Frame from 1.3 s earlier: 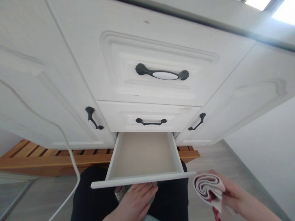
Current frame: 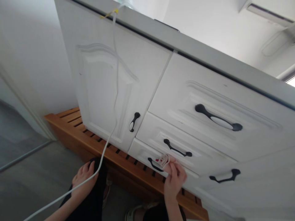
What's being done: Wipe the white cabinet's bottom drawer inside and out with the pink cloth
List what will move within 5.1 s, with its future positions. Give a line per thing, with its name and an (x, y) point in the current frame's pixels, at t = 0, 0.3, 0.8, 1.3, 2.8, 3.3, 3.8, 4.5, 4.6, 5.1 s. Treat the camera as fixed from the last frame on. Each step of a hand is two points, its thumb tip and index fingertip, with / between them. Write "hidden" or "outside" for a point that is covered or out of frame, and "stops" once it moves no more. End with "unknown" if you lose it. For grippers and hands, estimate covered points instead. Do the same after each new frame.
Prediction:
pink cloth with red lettering: (165, 161) (140, 147) (130, 147) (198, 190) (136, 158) (165, 173) (135, 171) (130, 162) (133, 163) (144, 171)
right hand: (173, 171)/(170, 163) (143, 149)/(140, 146) (130, 149)/(130, 148) (206, 199)/(203, 189) (139, 157)/(137, 152) (173, 177)/(169, 167) (138, 173)/(135, 170) (129, 163)/(129, 161) (131, 164)/(130, 162) (143, 170)/(142, 168)

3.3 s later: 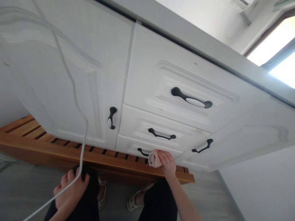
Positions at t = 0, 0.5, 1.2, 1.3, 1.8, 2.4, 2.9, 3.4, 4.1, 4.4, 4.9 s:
pink cloth with red lettering: (155, 158) (126, 166) (121, 158) (123, 159) (137, 162) (138, 155) (153, 160) (168, 159) (148, 170) (142, 190) (146, 176)
right hand: (163, 160)/(159, 153) (129, 167)/(125, 165) (119, 160)/(118, 158) (122, 160)/(121, 159) (136, 162)/(134, 160) (132, 165)/(131, 161) (152, 162)/(149, 161) (168, 158)/(167, 154) (149, 172)/(149, 165) (143, 193)/(142, 184) (140, 193)/(144, 180)

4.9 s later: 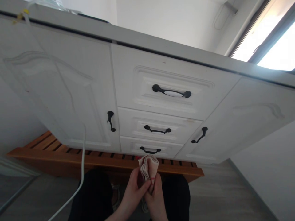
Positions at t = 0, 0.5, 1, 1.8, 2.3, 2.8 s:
pink cloth with red lettering: (148, 169) (145, 186) (147, 191) (149, 195) (154, 176) (164, 184)
left hand: (148, 180)/(144, 168) (142, 176)/(143, 171) (136, 175)/(152, 186) (142, 184)/(142, 176) (147, 192)/(154, 178) (153, 169)/(161, 160)
right hand: (144, 185)/(147, 173) (151, 184)/(151, 181) (155, 189)/(153, 185) (158, 195)/(157, 188) (153, 185)/(148, 180) (167, 179)/(155, 184)

